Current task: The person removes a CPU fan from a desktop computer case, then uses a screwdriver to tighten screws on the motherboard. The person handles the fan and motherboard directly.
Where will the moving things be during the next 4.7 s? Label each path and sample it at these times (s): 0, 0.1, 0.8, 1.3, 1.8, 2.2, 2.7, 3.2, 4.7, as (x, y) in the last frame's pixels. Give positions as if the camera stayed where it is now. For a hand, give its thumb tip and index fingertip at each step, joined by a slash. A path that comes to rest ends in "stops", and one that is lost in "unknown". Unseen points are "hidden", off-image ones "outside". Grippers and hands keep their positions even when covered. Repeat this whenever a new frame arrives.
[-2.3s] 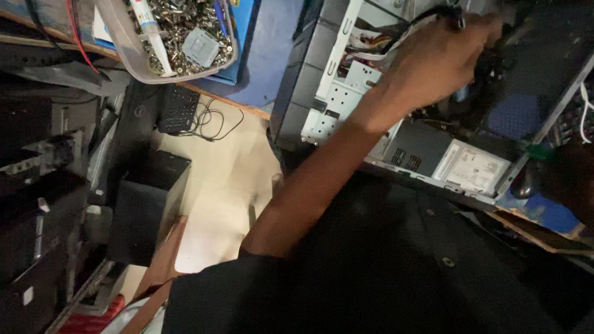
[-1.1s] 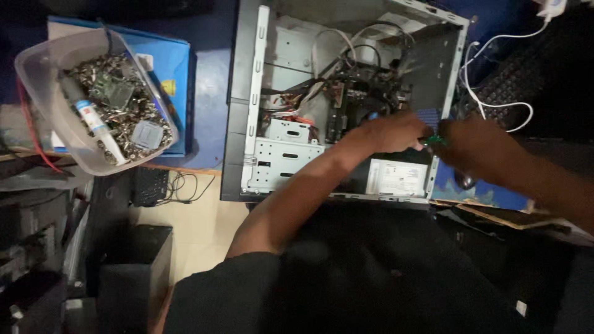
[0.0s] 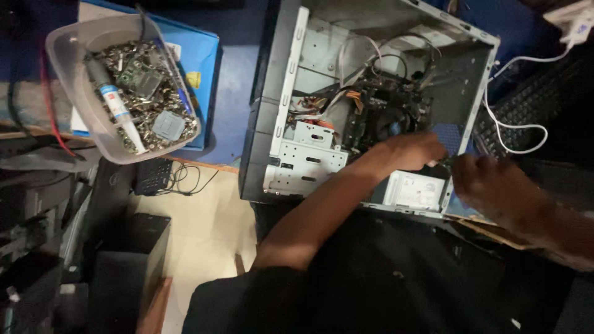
green-handled screwdriver: (445, 161) (441, 170) (436, 164) (445, 159) (451, 136) (455, 143) (449, 146) (448, 150) (446, 145)
left hand: (429, 160)/(434, 161) (426, 162)/(430, 161) (428, 155)/(423, 157) (409, 157)/(417, 156) (443, 149)/(447, 135) (443, 154)/(451, 142) (440, 152)/(452, 145) (440, 156)/(447, 149) (433, 158)/(445, 145)
right hand: (459, 189)/(469, 173) (459, 177)/(469, 179) (457, 184)/(452, 166) (476, 185)/(474, 160) (458, 149)/(472, 140) (471, 152)/(486, 143) (459, 153)/(467, 146) (465, 164)/(467, 148) (454, 157)/(469, 146)

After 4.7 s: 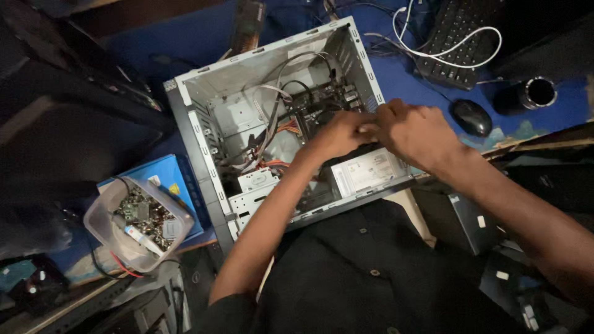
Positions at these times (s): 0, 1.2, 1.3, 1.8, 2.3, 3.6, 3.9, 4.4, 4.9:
green-handled screwdriver: (369, 125) (369, 127) (378, 121) (337, 130) (335, 130) (328, 137) (321, 136) (325, 136) (326, 139)
left hand: (374, 140)/(379, 122) (371, 138)/(380, 121) (372, 138)/(381, 122) (335, 145)/(334, 127) (336, 145)/(336, 127) (335, 146)/(332, 125) (335, 146)/(334, 125) (331, 144)/(332, 128) (334, 146)/(330, 130)
right hand: (371, 135)/(383, 117) (384, 134)/(378, 117) (377, 126)/(393, 115) (342, 139)/(341, 112) (345, 142)/(336, 115) (343, 146)/(333, 127) (344, 155)/(324, 135) (339, 154)/(319, 131) (338, 154)/(318, 136)

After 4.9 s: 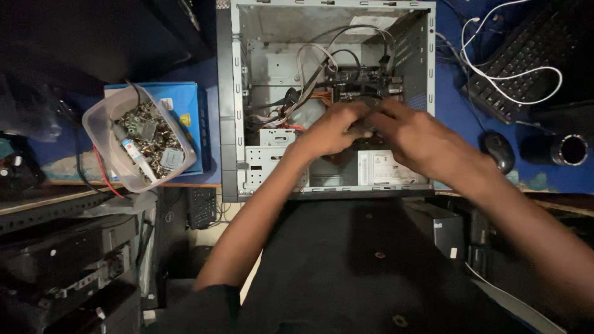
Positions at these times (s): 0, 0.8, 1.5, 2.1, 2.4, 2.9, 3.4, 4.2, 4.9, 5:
green-handled screwdriver: (368, 123) (373, 122) (365, 123) (387, 87) (386, 88) (377, 90) (378, 84) (377, 71) (381, 81) (382, 83)
left hand: (369, 133)/(371, 116) (368, 132)/(373, 114) (366, 135)/(375, 113) (314, 111)/(317, 105) (308, 108)/(311, 102) (317, 111)/(320, 104) (374, 95)/(380, 79) (387, 86)/(391, 66) (388, 91)/(388, 79) (389, 93)/(391, 78)
right hand: (380, 142)/(365, 118) (368, 135)/(373, 109) (385, 135)/(367, 108) (405, 87)/(418, 71) (403, 88)/(412, 72) (396, 90)/(394, 79) (380, 98)/(382, 68) (381, 79)/(373, 58) (396, 90)/(391, 68) (400, 88)/(391, 71)

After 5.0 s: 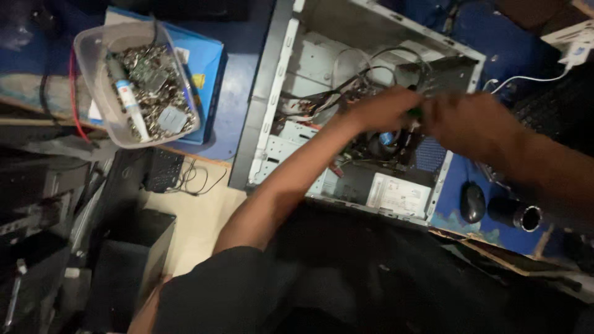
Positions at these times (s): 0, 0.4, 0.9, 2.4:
left hand: (413, 123)/(419, 109) (420, 120)/(421, 99) (417, 117)/(418, 105) (420, 110)/(425, 96)

